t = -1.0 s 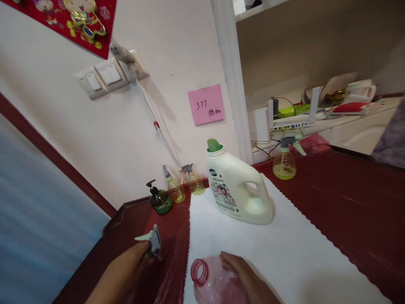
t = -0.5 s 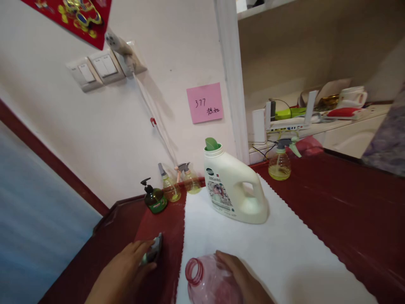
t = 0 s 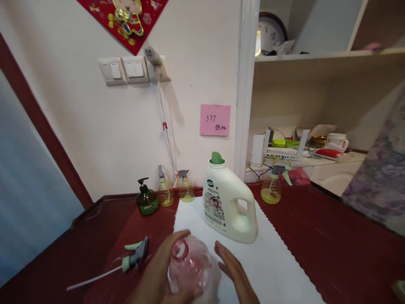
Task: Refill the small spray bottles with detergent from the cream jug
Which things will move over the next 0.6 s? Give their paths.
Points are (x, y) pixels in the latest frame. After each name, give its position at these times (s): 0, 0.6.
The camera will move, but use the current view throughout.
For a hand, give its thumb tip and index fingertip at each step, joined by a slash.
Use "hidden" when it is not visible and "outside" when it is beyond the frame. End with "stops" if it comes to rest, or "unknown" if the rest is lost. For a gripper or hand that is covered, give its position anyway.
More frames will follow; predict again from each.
pink translucent spray bottle: (190, 266) (188, 240)
left hand: (196, 281)/(187, 233) (187, 256)/(183, 224)
right hand: (224, 282)/(219, 248) (240, 197)/(247, 185)

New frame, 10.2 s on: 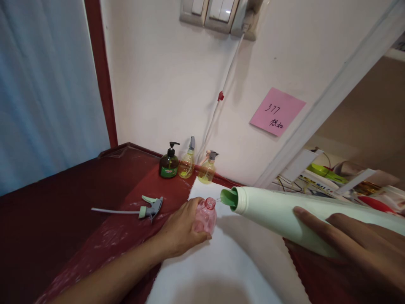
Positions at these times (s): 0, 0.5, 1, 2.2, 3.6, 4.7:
grey and green trigger spray head with tube: (152, 209) (152, 209) (152, 209) (152, 209) (173, 162) (213, 187)
cream detergent jug: hidden hidden hidden (251, 192) (270, 188) (270, 188)
left hand: (207, 234)/(205, 203) (206, 233)/(205, 203) (206, 234)/(206, 204) (203, 228)/(202, 198) (178, 173)/(175, 163) (218, 198)/(212, 192)

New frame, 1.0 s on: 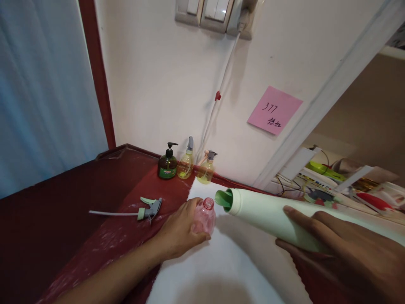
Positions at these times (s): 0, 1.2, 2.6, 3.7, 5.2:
pink translucent spray bottle: (204, 218) (202, 216) (201, 216) (202, 216) (209, 225)
grey and green trigger spray head with tube: (151, 209) (151, 209) (170, 162) (211, 187) (205, 191)
cream detergent jug: hidden (251, 191) (272, 186) stops
left hand: (205, 235)/(205, 204) (202, 228)/(201, 198) (175, 174)/(173, 164) (216, 198)/(210, 193) (214, 199)/(206, 197)

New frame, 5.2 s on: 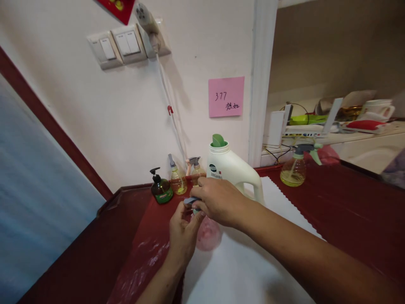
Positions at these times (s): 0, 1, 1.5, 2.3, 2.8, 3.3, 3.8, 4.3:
left hand: (204, 207)/(198, 207) (210, 212)/(196, 206) (209, 215)/(199, 206) (208, 211)/(198, 208) (209, 212)/(198, 201) (208, 216)/(202, 204) (202, 211)/(203, 209) (200, 211)/(202, 208)

